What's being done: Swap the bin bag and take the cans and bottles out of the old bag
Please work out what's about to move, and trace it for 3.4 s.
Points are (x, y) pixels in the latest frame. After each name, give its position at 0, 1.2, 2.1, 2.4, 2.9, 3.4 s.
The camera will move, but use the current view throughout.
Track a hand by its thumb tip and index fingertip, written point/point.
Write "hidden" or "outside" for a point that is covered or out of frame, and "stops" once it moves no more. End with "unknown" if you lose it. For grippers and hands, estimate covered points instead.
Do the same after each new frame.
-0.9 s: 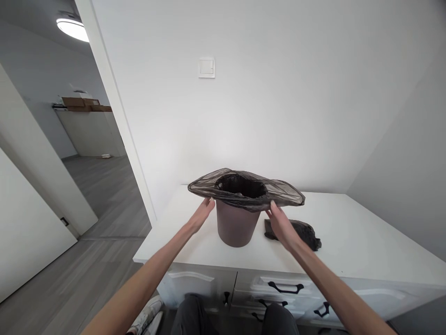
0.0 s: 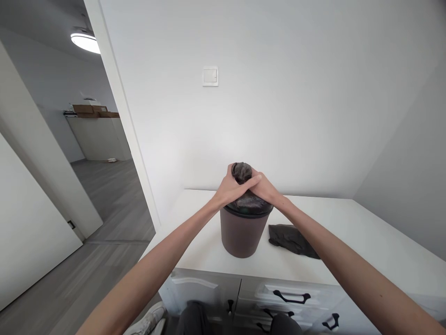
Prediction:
filled dark bin bag: (245, 197) (249, 218) (267, 213) (275, 216) (270, 214) (266, 209)
left hand: (254, 176)/(245, 169) (261, 192)/(264, 186) (251, 195)/(257, 194) (257, 194)/(265, 190) (258, 191)/(264, 183) (263, 172)/(266, 187)
right hand: (244, 180)/(239, 175) (234, 194)/(230, 192) (263, 175)/(263, 190) (278, 196)/(269, 193) (274, 194)/(269, 191) (272, 186)/(270, 185)

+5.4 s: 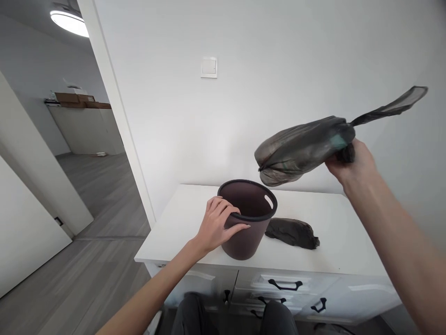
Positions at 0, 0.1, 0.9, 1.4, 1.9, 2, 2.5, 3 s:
small mauve waste bin: (246, 220) (244, 215) (237, 205) stops
filled dark bin bag: (307, 149) (301, 162) (289, 197) (293, 205) stops
empty dark bin bag: (293, 233) (293, 233) (293, 233) (289, 236) (293, 292) (285, 290) (263, 295) outside
left hand: (248, 226)/(240, 216) (247, 222)/(240, 214) (241, 211)/(237, 205) (237, 229)/(239, 221) (261, 252)/(250, 267) (257, 251)/(243, 268) (235, 252)/(231, 259) (282, 281)/(299, 255)
right hand: (338, 132)/(336, 139) (329, 141)/(330, 144) (277, 199)/(278, 194) (283, 241)/(283, 242) (306, 248)/(287, 247) (314, 249)/(291, 244) (294, 261)/(291, 259) (309, 304)/(298, 301)

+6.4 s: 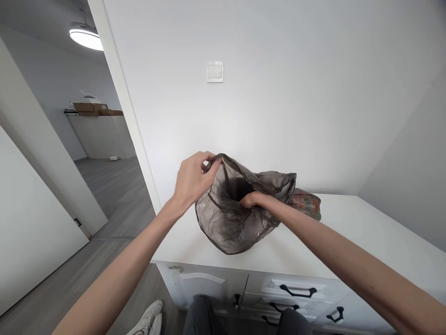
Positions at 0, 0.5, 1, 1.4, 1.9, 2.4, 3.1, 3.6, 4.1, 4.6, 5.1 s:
small mauve waste bin: (246, 227) (246, 227) (246, 227) (246, 227) (246, 227) (246, 227) (306, 227) (358, 233) (358, 224) stops
empty dark bin bag: (238, 204) (246, 208) (245, 196) (246, 199) (242, 213) (241, 212) (301, 226) (355, 232) (356, 224) stops
left hand: (217, 159)/(218, 164) (244, 199)/(249, 192) unknown

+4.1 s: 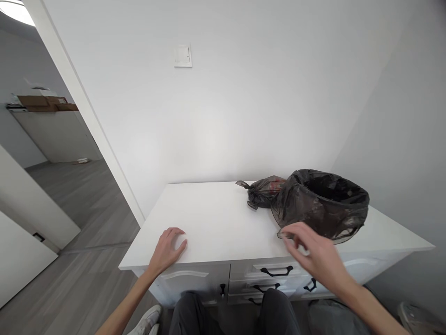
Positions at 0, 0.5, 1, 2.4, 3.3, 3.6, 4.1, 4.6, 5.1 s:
filled dark bin bag: (266, 193) (266, 193) (266, 193) (248, 192) (262, 202) (264, 201) (260, 201) (259, 199) (265, 196)
left hand: (185, 240)/(184, 235) (190, 241)/(189, 225) (197, 231)/(196, 216) (206, 231)/(207, 220) (219, 215)/(217, 217) (228, 219)/(226, 217) (221, 217)/(220, 215) (206, 208)/(202, 215) (239, 234)/(238, 226)

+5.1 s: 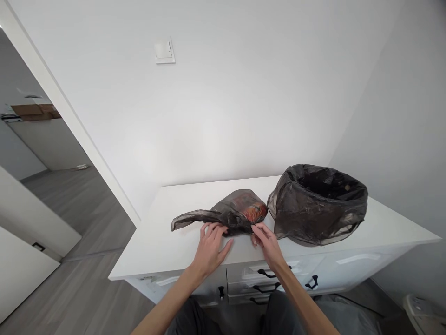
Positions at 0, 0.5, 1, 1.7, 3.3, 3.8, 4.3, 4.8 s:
filled dark bin bag: (234, 212) (231, 219) (237, 217) (237, 218) (231, 223) (232, 223) (237, 223) (236, 219)
orange drink can: hidden hidden hidden hidden (155, 203) (161, 211) stops
left hand: (230, 239)/(230, 231) (222, 236)/(229, 232) (246, 223)/(247, 207) (259, 214)/(241, 199) (155, 204)/(144, 200) (166, 205)/(153, 195) (206, 224)/(206, 217) (234, 237)/(236, 227)
right hand: (254, 227)/(255, 233) (253, 229)/(255, 236) (255, 227)/(259, 235) (261, 228)/(258, 229) (263, 228)/(267, 234) stops

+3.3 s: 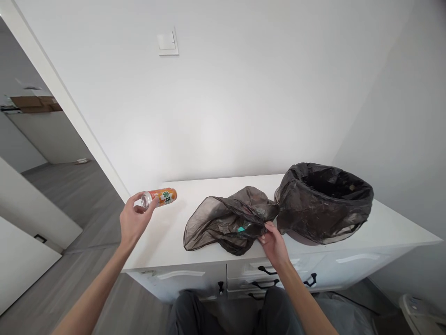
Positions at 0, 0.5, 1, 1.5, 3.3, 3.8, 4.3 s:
orange drink can: (156, 198) (162, 206) stops
clear bottle with teal cap: (249, 227) (249, 227) (249, 227) (243, 226) (149, 212) stops
left hand: (156, 199)/(146, 195) (167, 200)/(154, 190) (208, 220)/(208, 213) (235, 233)/(237, 224) (226, 248)/(235, 242) (218, 210)/(222, 205) (216, 212)/(216, 206)

